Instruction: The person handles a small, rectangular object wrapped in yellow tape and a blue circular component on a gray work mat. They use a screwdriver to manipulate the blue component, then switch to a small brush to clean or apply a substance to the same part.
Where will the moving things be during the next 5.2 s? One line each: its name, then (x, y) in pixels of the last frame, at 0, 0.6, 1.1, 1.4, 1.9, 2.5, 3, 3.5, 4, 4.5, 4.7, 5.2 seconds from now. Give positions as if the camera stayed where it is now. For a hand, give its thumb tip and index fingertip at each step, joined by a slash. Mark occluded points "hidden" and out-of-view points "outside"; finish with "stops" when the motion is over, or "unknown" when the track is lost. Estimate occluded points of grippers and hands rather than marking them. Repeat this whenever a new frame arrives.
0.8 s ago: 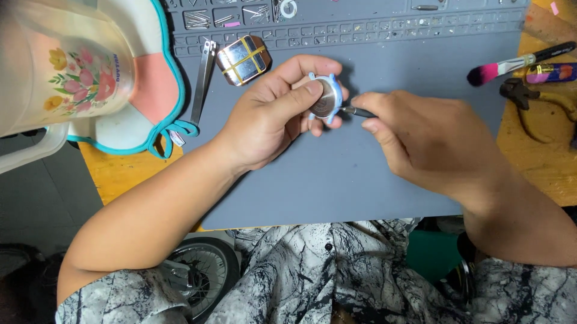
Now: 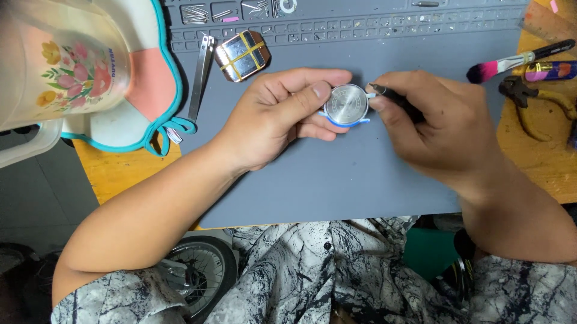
blue watch case with silver back: (347, 105) (352, 106) (348, 107) (347, 107) (329, 87) (346, 93) (344, 109) (346, 108) (344, 104) (324, 89) (323, 90) (317, 88)
black-handled screwdriver tool: (398, 99) (401, 96) (401, 108) (400, 114) (395, 116) (385, 106) (380, 105) (379, 104) (380, 102) (380, 102) (379, 101) (374, 93)
left hand: (324, 91)/(347, 77) (346, 133)/(355, 83) (336, 122)/(341, 99) (335, 120)/(340, 97) (328, 105)/(334, 54) (323, 95)/(346, 66) (338, 117)/(356, 78) (335, 109)/(358, 82) (334, 105)/(356, 81) (319, 87)/(327, 62) (320, 84)/(341, 68) (319, 80)/(327, 72)
right hand: (376, 98)/(379, 89) (383, 93)/(382, 85) (379, 108)/(382, 96) (378, 114)/(381, 104) (382, 116)/(380, 107) (377, 108)/(370, 95) (375, 108)/(366, 91) (379, 107)/(365, 92) (381, 104)/(366, 92) (379, 107)/(367, 89) (378, 106)/(368, 91) (393, 110)/(370, 80)

